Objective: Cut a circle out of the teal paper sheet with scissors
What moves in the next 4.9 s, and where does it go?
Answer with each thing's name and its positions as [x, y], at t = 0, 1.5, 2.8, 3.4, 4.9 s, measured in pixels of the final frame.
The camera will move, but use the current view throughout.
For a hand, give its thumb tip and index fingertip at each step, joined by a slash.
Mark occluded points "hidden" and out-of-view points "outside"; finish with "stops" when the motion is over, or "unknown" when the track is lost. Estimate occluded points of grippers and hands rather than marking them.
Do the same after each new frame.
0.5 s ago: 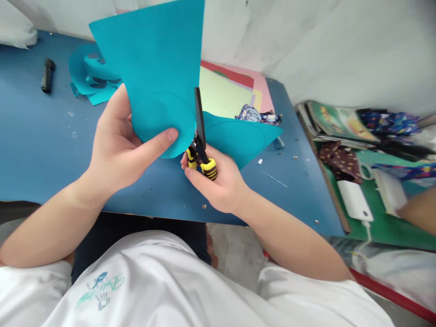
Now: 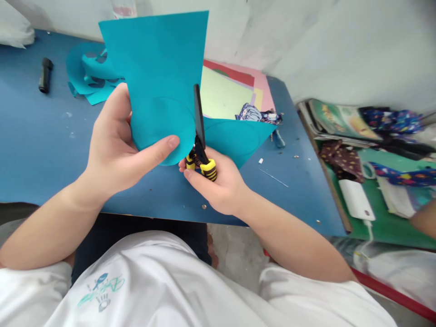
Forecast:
teal paper sheet with traced circle: [159, 84] [161, 92] [168, 77] stops
left hand: [184, 163]/[169, 93] [178, 173]/[167, 95] [178, 133]/[159, 99] [174, 149]/[157, 98] [171, 125]/[153, 100]
right hand: [178, 174]/[184, 168] [182, 170]/[189, 171] [183, 170]/[191, 171] [184, 169]/[192, 172] [182, 170]/[197, 175]

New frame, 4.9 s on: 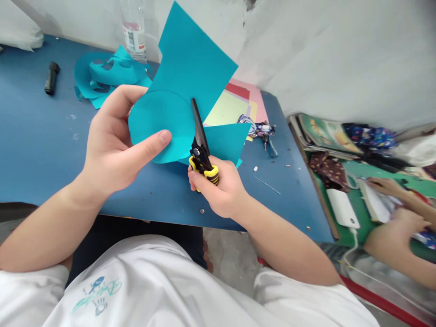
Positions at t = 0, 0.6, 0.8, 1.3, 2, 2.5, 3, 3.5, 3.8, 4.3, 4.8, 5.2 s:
teal paper sheet with traced circle: [181, 91] [180, 89] [179, 88] [178, 95] [180, 92] [185, 114] [184, 117] [185, 117] [186, 118] [185, 119] [183, 116] [180, 115]
left hand: [180, 133]/[163, 109] [174, 125]/[156, 104] [173, 123]/[154, 94] [177, 119]/[155, 91] [186, 126]/[175, 152] [201, 154]/[168, 164] [199, 162]/[169, 160] [197, 160]/[165, 159] [195, 156]/[162, 161] [191, 155]/[162, 162] [190, 149]/[158, 160] [183, 149]/[152, 160]
right hand: [184, 175]/[197, 179] [186, 176]/[197, 180] [186, 175]/[197, 181] [185, 175]/[196, 180] [186, 174]/[197, 178] [184, 179]/[189, 177] [184, 178]/[191, 178] [187, 175]/[191, 176] [187, 175]/[192, 176] [186, 176]/[192, 178] [188, 175]/[194, 178] [189, 176]/[196, 179]

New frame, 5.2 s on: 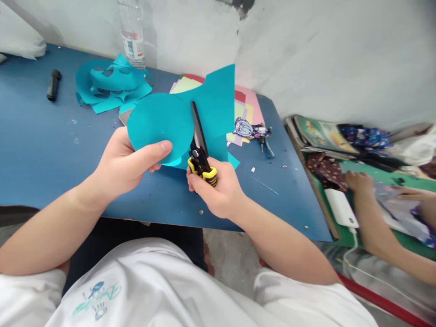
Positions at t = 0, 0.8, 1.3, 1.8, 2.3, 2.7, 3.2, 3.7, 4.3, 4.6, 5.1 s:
teal paper sheet with traced circle: [177, 120] [174, 124] [173, 128] [172, 135] [174, 137] [173, 137] [172, 134] [167, 131] [164, 128] stops
left hand: [181, 152]/[151, 163] [187, 153]/[153, 164] [189, 156]/[161, 162] [189, 163]/[165, 169] [188, 175]/[160, 176] [185, 175]/[153, 173] [192, 166]/[153, 171] [187, 154]/[146, 166] [193, 151]/[149, 163] [194, 153]/[152, 164] [186, 157]/[148, 162]
right hand: [187, 178]/[194, 181] [183, 179]/[191, 181] [179, 183]/[186, 180] [178, 181]/[184, 177] [178, 180]/[185, 179] [181, 180]/[189, 180] [182, 178]/[191, 179] [181, 178]/[192, 179] stops

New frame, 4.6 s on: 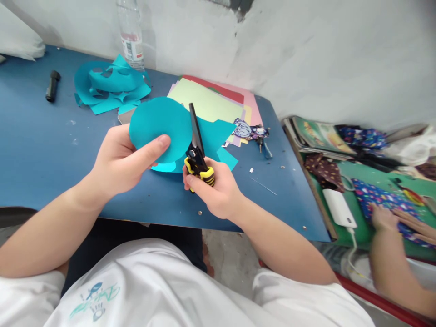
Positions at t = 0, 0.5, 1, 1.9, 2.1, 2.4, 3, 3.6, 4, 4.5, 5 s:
teal paper sheet with traced circle: [162, 128] [162, 131] [160, 133] [159, 135] [159, 135] [162, 138] [162, 139] [159, 135] stops
left hand: [191, 154]/[150, 165] [184, 158]/[146, 162] [176, 149]/[153, 161] [187, 159]/[164, 159] [183, 157]/[164, 158] [184, 163]/[168, 160] [187, 162]/[156, 168] [176, 147]/[156, 162] [169, 159]/[155, 158] [173, 145]/[147, 163] [173, 152]/[154, 160]

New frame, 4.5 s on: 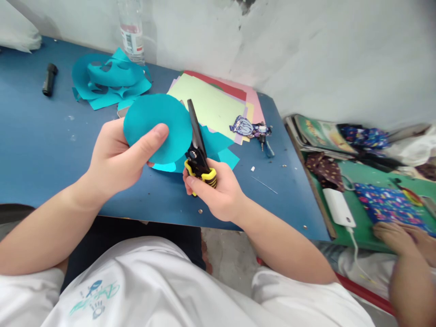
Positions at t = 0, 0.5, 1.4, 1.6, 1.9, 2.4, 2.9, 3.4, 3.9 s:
teal paper sheet with traced circle: [158, 127] [158, 129] [161, 132] [161, 132] [161, 133] [161, 133] [161, 133] [160, 132] [155, 136]
left hand: [175, 142]/[147, 161] [175, 149]/[154, 158] [179, 149]/[158, 157] [180, 156]/[154, 158] [188, 157]/[163, 158] [183, 161]/[161, 156] [178, 141]/[155, 158] [179, 142]/[153, 157] [178, 143]/[146, 162]

